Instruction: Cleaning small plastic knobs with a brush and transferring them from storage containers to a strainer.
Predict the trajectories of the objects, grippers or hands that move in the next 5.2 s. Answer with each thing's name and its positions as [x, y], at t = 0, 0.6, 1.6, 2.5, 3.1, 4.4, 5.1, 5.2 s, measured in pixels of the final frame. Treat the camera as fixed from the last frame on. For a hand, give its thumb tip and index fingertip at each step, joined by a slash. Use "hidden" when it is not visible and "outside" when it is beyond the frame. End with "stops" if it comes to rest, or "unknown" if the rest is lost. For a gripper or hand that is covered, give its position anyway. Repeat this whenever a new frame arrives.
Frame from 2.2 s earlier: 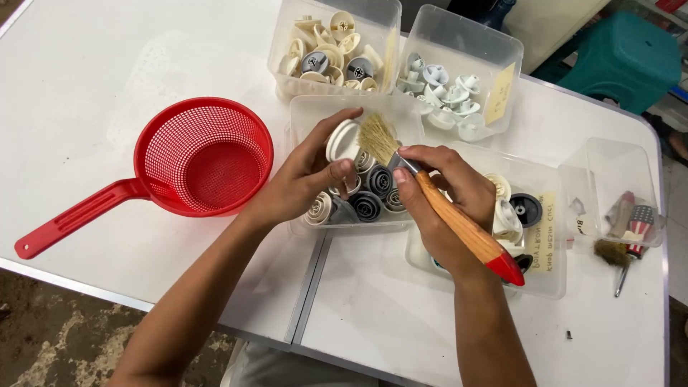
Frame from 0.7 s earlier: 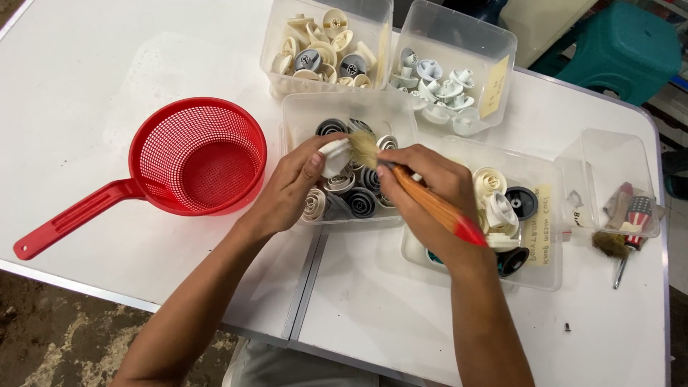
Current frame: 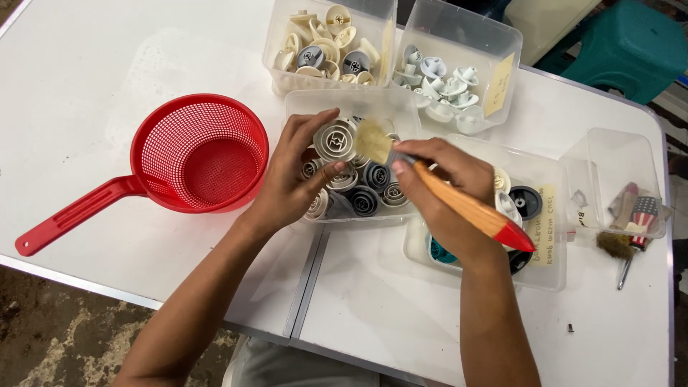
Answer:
wooden paintbrush with red tip: [443, 189] [433, 189] [424, 194] [443, 196] [434, 199] [416, 181] [419, 188] [421, 187]
white plastic knob: [335, 141] [343, 148] [342, 151] [340, 152] [337, 150] [350, 159] [339, 143] [338, 142]
left hand: [343, 163]/[336, 109] [348, 172]/[344, 122] [345, 172]/[343, 126] [342, 168]/[341, 135] [343, 164]/[341, 134] [342, 166]/[354, 153] [350, 166]/[339, 119] [349, 166]/[336, 118]
right hand: [397, 161]/[395, 153] [392, 157]/[391, 143] [388, 162]/[382, 160] [405, 151]/[400, 146] [394, 164]/[386, 159] [375, 160]/[372, 158] stops

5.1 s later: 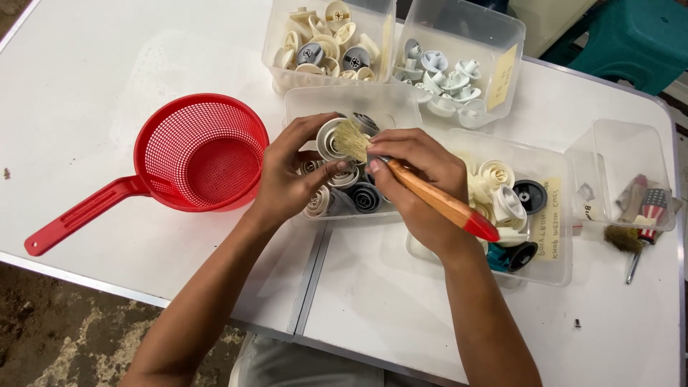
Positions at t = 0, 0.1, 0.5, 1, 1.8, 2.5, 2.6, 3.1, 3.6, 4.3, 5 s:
wooden paintbrush with red tip: [417, 183] [420, 182] [420, 182] [382, 194] [408, 194] [407, 193] [408, 195] [406, 195] [400, 201] [433, 191] [413, 206]
white plastic knob: [338, 140] [337, 139] [341, 139] [318, 153] [322, 128] [332, 147] [330, 145] [330, 140] [329, 142] [328, 138] [331, 129]
left hand: [349, 162]/[337, 116] [348, 162]/[334, 114] [339, 144]/[338, 116] [299, 129]/[331, 128] [316, 131]/[316, 100] [330, 145]/[338, 114] [329, 146]/[333, 112] [326, 145]/[328, 116] [321, 141]/[327, 115] [318, 139]/[326, 116] [328, 147]/[322, 121]
right hand: [372, 159]/[370, 151] [378, 157]/[373, 151] [382, 153]/[377, 148] [346, 176]/[341, 166] [360, 175]/[359, 165] [370, 164]/[367, 149] [369, 169]/[368, 156] [360, 177]/[358, 162] [363, 171]/[355, 166] [383, 174]/[377, 165] [365, 185]/[359, 173]

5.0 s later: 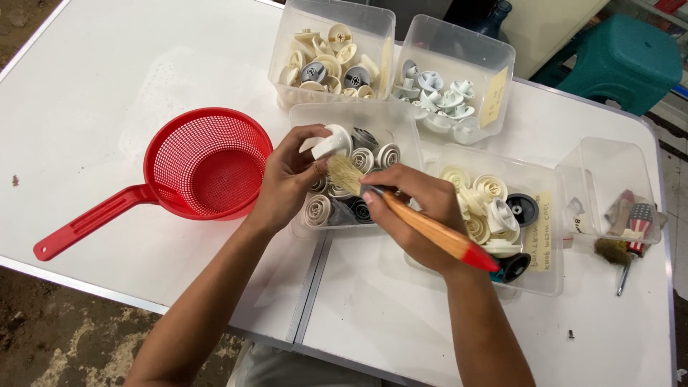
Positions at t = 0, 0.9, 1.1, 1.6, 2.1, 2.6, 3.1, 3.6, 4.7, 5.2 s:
wooden paintbrush with red tip: [411, 215] [416, 208] [421, 197] [415, 195] [412, 205] [407, 213] [411, 212] [421, 212] [406, 218] [426, 208]
white plastic knob: [333, 143] [343, 156] [341, 153] [339, 149] [329, 146] [341, 164] stops
left hand: [331, 160]/[325, 136] [338, 170]/[338, 140] [332, 166]/[335, 139] [336, 163]/[333, 130] [328, 158]/[329, 116] [351, 187]/[346, 138] [351, 186]/[342, 136] [351, 181]/[339, 124] [335, 180]/[349, 139] [340, 176]/[346, 137]
right hand: [366, 195]/[361, 184] [368, 188]/[363, 177] [388, 174]/[380, 167] [392, 173]/[386, 168] [384, 176]/[376, 172] [389, 184]/[384, 183] [384, 192]/[381, 189] [387, 191]/[382, 189] [368, 195]/[360, 191] [386, 184]/[378, 176]

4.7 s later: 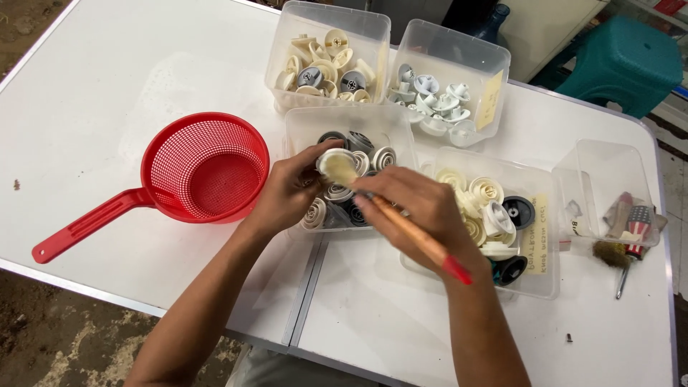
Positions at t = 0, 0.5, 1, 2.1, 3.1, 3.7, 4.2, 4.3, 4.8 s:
wooden paintbrush with red tip: [398, 220] [418, 209] [396, 220] [371, 223] [392, 208] [468, 191] [440, 170] [429, 171] [408, 166]
white plastic knob: [337, 164] [329, 164] [334, 160] [336, 160] [329, 160] [385, 170] [375, 189] stops
left hand: [330, 183]/[343, 142] [334, 179]/[340, 140] [333, 176]/[344, 140] [340, 192]/[342, 142] [340, 187]/[342, 135] [388, 203]/[393, 154] [302, 164]/[301, 122] [292, 172]/[291, 118] [289, 165]/[273, 129]
right hand: [360, 198]/[351, 194] [378, 186]/[369, 178] [356, 197]/[349, 187] [347, 195]/[341, 194] [360, 190]/[350, 182] [425, 159]/[421, 153] [410, 173]/[426, 155] [402, 179]/[421, 157] [391, 182]/[404, 160]

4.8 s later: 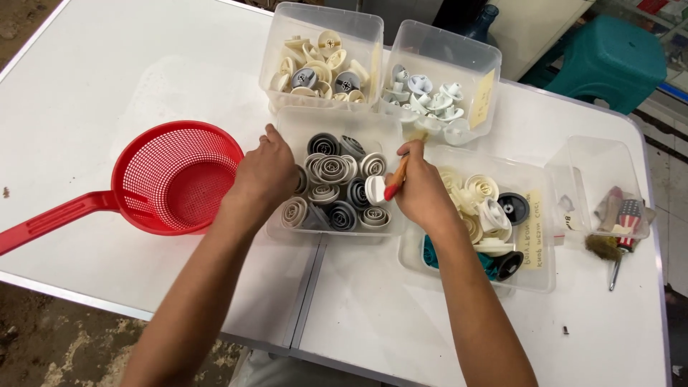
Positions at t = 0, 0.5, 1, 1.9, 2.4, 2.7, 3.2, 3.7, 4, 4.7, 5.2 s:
wooden paintbrush with red tip: [404, 166] [395, 167] [405, 202] [512, 117] [527, 113] [556, 80] [377, 65] [282, 102] [272, 132] [252, 170] [283, 161]
clear container of gray spiral knobs: [338, 175] [336, 175] [359, 203] [372, 216] stops
clear container with yellow LG label: [440, 83] [440, 83] [440, 83] [453, 81] [461, 78] [444, 53] [246, 60] [166, 90] [124, 112] [100, 128] [139, 102]
bunch of pale white knobs: [425, 100] [425, 100] [425, 100] [448, 103] [448, 99] [430, 66] [234, 79] [129, 106] [105, 126] [104, 174] [130, 193]
left hand: [285, 167]/[268, 130] [281, 166]/[271, 139] [306, 192]/[299, 160] [407, 69]/[408, 61] [396, 63]/[396, 45] [377, 14]/outside [168, 22]/[165, 9] [79, 44]/[81, 21] [39, 72]/[55, 68] [118, 144]/[97, 144] [133, 143]/[122, 156]
right hand: [388, 182]/[400, 160] [373, 177]/[397, 160] [395, 205]/[411, 194] [492, 129]/[507, 115] [516, 130]/[523, 109] [533, 89]/[539, 76] [353, 61]/[326, 57] [265, 116]/[284, 90] [238, 154]/[263, 119] [207, 212]/[240, 160] [232, 198]/[274, 149]

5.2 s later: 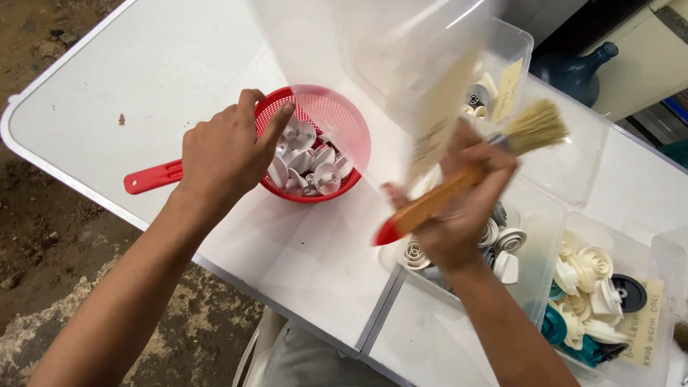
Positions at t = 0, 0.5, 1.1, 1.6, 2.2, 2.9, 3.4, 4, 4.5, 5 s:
wooden paintbrush with red tip: [468, 174] [516, 176] [564, 178] [454, 276] [458, 229] [534, 91] [484, 71] [562, 166] [589, 181] [553, 191]
red plastic strainer: [308, 144] [326, 157] [280, 154] stops
clear container of gray spiral knobs: [480, 239] [480, 239] [480, 239] [480, 239] [510, 208] [515, 206] [515, 206] [510, 206] [523, 180] [549, 156]
clear container with yellow LG label: [376, 81] [616, 105] [453, 117] [321, 112] [350, 146] [361, 246] [378, 307] [396, 297] [438, 278] [471, 253]
clear container of cream knobs: [473, 75] [473, 75] [473, 75] [473, 75] [473, 75] [461, 79] [413, 66] [399, 55] stops
left hand: [287, 105]/[257, 111] [302, 132]/[274, 120] [239, 122]/[229, 92] [214, 120]/[243, 91] [254, 154]/[277, 124] [268, 297]/[275, 233] [293, 333]/[301, 279] [319, 296]/[327, 272] [364, 273]/[372, 254] [400, 252]/[404, 235]
right hand: [390, 193]/[464, 160] outside/[677, 129] [531, 177]/[520, 162] [388, 302]/[443, 267] [431, 242]/[455, 220] [500, 88]/[526, 89] [467, 85]/[476, 74] [508, 190]/[542, 151] [539, 191]/[579, 177] [504, 209]/[538, 178]

